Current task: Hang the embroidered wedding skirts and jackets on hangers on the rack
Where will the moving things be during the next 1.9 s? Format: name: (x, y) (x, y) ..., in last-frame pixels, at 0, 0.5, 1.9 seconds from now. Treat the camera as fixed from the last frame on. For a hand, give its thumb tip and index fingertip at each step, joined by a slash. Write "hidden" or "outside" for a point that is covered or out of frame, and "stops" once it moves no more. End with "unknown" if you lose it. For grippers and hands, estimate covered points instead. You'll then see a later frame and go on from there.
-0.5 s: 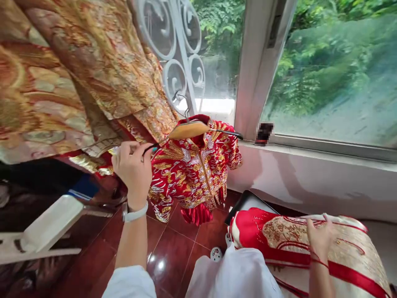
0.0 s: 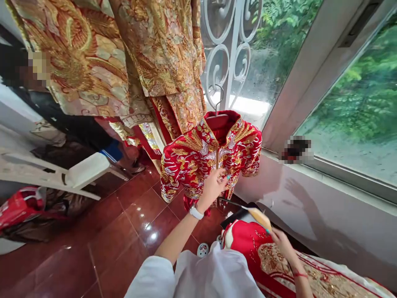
left hand: (227, 176)/(226, 172) (220, 161)/(221, 164) (215, 153)/(207, 146)
right hand: (269, 230)/(270, 237) (270, 231)/(277, 234) (251, 122)/(250, 112)

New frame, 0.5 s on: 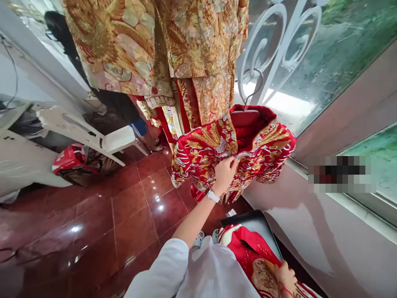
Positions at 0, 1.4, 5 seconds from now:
red embroidered jacket: (233, 153) (227, 159) outside
red pleated embroidered skirt: (200, 195) hidden (228, 170)
left hand: (235, 163)/(235, 166) (233, 154)/(225, 144) (223, 180)/(226, 180)
right hand: (274, 252)/(280, 257) (288, 126)/(289, 113) outside

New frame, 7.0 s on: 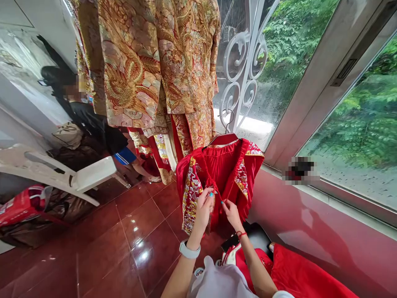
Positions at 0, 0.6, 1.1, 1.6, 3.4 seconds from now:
red pleated embroidered skirt: (217, 182) (220, 181) (224, 177) (216, 187) (212, 240)
left hand: (215, 194)/(214, 193) (199, 163)/(201, 155) (183, 158)/(192, 148) (179, 155)/(190, 146) (194, 254)/(195, 244)
right hand: (221, 201)/(221, 206) (240, 160)/(249, 149) (253, 159)/(251, 160) (252, 178)/(254, 182) (235, 276)/(223, 265)

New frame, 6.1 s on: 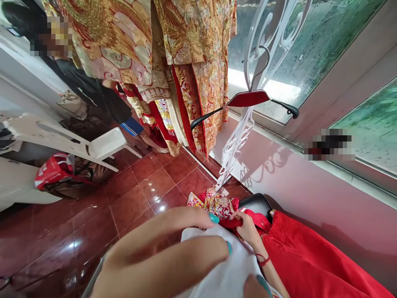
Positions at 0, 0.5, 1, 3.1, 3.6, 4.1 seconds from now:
red pleated embroidered skirt: (216, 209) (223, 206) (231, 207) (217, 190) (224, 170) (229, 158)
dark red hanger with black arms: (247, 99) (247, 99) (247, 99) (247, 99) (247, 99) (241, 103)
right hand: (240, 231)/(231, 222) (252, 230)/(245, 223) (254, 205)/(251, 199) (244, 181)/(253, 171) (267, 137)/(278, 124) (281, 138)/(278, 129)

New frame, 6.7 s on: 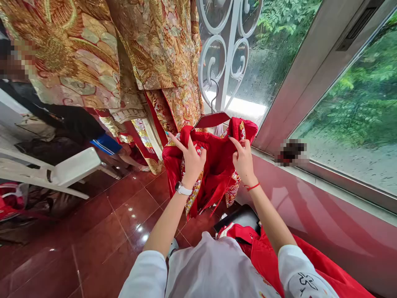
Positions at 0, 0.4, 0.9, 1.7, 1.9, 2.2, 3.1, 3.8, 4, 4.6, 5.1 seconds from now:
red pleated embroidered skirt: (211, 166) (210, 163) (211, 164) (212, 168) (212, 169) (211, 167) (207, 169) (208, 170) (207, 165) (206, 165) (201, 172)
left hand: (201, 152)/(195, 132) (197, 172)/(196, 155) (203, 205)/(205, 196) (205, 209)/(208, 206) (203, 212)/(206, 211) (202, 209)/(198, 201) (200, 202)/(204, 210) (165, 132)/(169, 132) (174, 137)/(175, 142) (163, 136)/(162, 136) (160, 149)/(160, 142)
right hand: (237, 155)/(228, 140) (209, 182)/(209, 173) (210, 194)/(212, 196) (206, 202)/(207, 206) (210, 191)/(211, 194) (203, 196)/(204, 200) (208, 164)/(209, 169) (238, 142)/(240, 139) (245, 137)/(251, 138) (253, 122)/(253, 123) (241, 127)/(245, 118)

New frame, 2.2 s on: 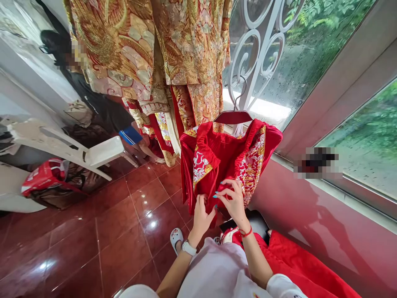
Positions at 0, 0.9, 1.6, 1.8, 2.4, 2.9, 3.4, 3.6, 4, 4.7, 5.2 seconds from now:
red pleated embroidered skirt: (226, 166) (223, 167) (223, 168) (223, 163) (222, 163) (217, 169) (217, 170) (217, 166) (220, 167) (222, 170) (225, 171)
left hand: (212, 205)/(210, 197) (212, 198)/(215, 207) (186, 127)/(190, 127) (194, 132)/(193, 137) (185, 130)/(184, 129) (181, 142)/(181, 135) unknown
right hand: (216, 192)/(217, 197) (225, 162)/(225, 167) (258, 143)/(261, 140) (267, 139)/(274, 140) (278, 123)/(277, 125) (264, 128)/(269, 119) (265, 135)/(261, 121) (275, 124)/(263, 119) (262, 139)/(260, 125) (229, 167)/(233, 155) (237, 169)/(238, 163)

